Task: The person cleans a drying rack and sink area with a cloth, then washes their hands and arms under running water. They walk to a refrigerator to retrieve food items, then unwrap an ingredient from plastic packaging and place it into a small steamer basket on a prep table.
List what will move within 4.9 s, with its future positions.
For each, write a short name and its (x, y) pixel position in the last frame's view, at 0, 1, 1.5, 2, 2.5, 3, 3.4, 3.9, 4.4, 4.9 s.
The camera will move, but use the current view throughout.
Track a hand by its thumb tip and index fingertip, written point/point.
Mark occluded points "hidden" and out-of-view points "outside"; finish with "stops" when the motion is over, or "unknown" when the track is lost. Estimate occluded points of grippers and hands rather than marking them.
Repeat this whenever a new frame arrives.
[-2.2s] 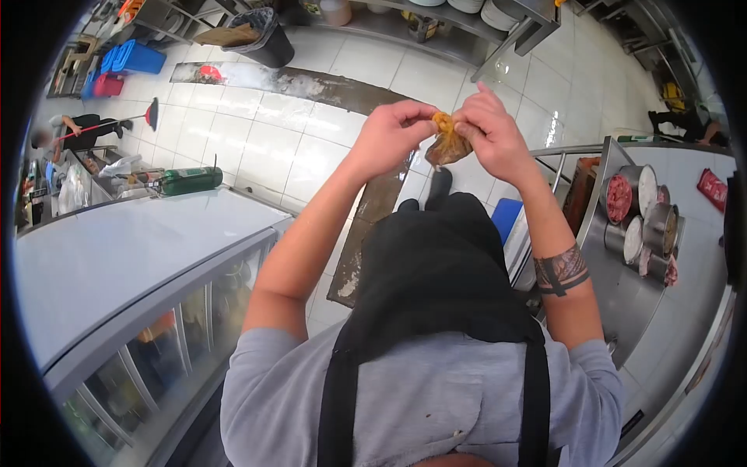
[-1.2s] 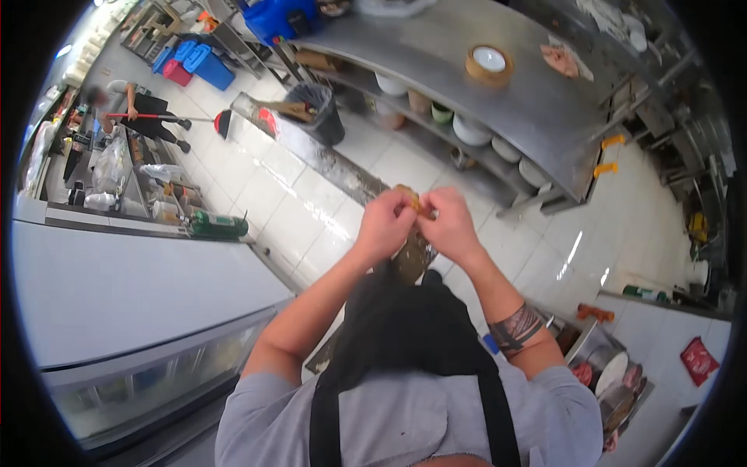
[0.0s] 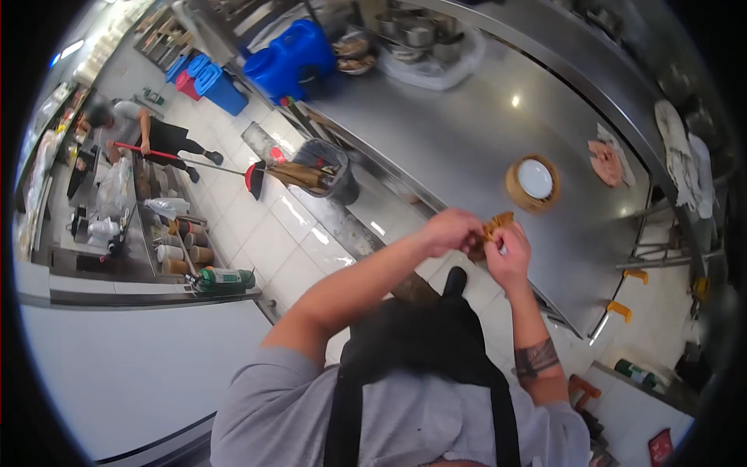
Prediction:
small plastic bag with orange sauce stains: (490, 233) (520, 213) (518, 212) (523, 218) (559, 208) (567, 199) (555, 195) (537, 231) (456, 337) (422, 391)
brown marinated food portion: hidden hidden hidden hidden (558, 221) (564, 212) (554, 206) (529, 243) (447, 349) (416, 399)
left hand: (481, 225)/(480, 232) (520, 221)/(516, 219) (518, 218)/(512, 218) (522, 211)/(519, 212) (561, 195)/(562, 186) (555, 177)/(555, 182) (550, 179)/(549, 185) (530, 209)/(532, 210) (474, 311)/(477, 310) (431, 380)/(436, 376)
right hand: (491, 235)/(498, 238) (528, 221)/(531, 217) (524, 225)/(529, 217) (527, 230)/(528, 211) (562, 202)/(550, 188) (587, 196)/(583, 186) (575, 198)/(571, 191) (553, 230)/(549, 229) (476, 342)/(478, 342) (444, 392)/(444, 388)

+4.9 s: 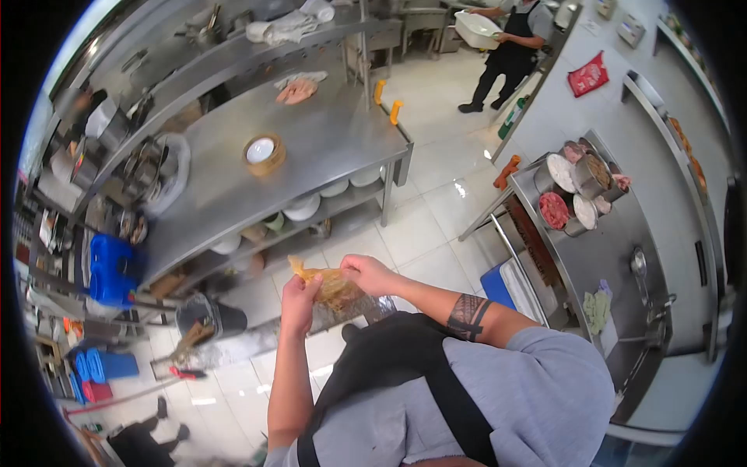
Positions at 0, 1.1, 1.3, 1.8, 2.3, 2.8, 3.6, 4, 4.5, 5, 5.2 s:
small plastic bag with orange sauce stains: (333, 288) (221, 228) (204, 195) (190, 190) (192, 206) (183, 200) (269, 332) (269, 301) (263, 195) (255, 137) (256, 138)
brown marinated food portion: (342, 298) hidden hidden (210, 217) (218, 215) (210, 215) (319, 339) (329, 308) (314, 198) (287, 159) (286, 160)
left hand: (312, 270)/(316, 267) (214, 240)/(213, 236) (191, 200)/(191, 199) (186, 181)/(185, 187) (179, 199)/(180, 197) (175, 178)/(177, 182) (236, 281)/(238, 290) (220, 269)/(230, 261) (252, 216)/(252, 203) (245, 152)/(248, 153) (242, 154)/(244, 153)
right hand: (345, 269)/(345, 270) (227, 231)/(224, 229) (204, 198)/(203, 196) (191, 184)/(196, 181) (203, 195)/(206, 193) (206, 235)/(217, 240) (314, 339)/(295, 317) (320, 302)/(304, 286) (293, 177)/(280, 174) (270, 132)/(271, 134) (270, 133)/(271, 138)

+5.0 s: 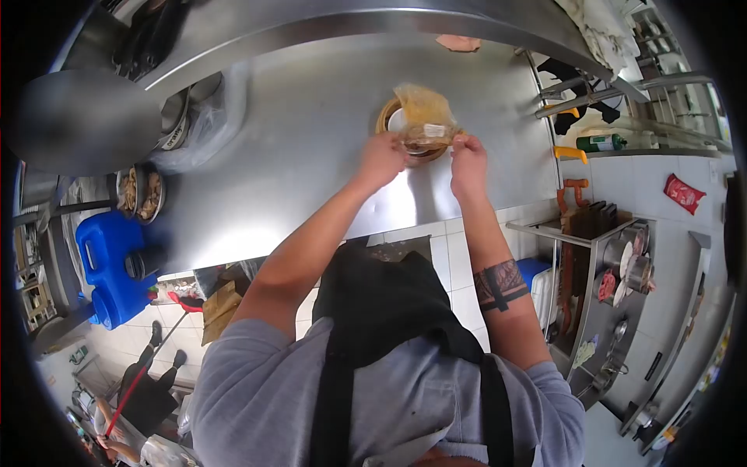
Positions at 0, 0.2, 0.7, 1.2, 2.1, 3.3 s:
small plastic bag with orange sauce stains: (426, 123) (422, 118) (432, 123) (453, 127) (437, 116) (206, 306)
brown marinated food portion: (427, 138) (421, 135) (413, 136) (415, 130) (417, 120) (417, 120)
left hand: (405, 144)/(405, 143) (392, 137)/(393, 135) (397, 127)/(396, 128) (412, 112)/(401, 114) (424, 105)/(391, 83) (210, 308)/(214, 308)
right hand: (459, 133)/(456, 133) (452, 126)/(447, 133) (472, 119)/(472, 121) (484, 99)/(481, 107) (461, 71)/(443, 77) (357, 251)/(349, 239)

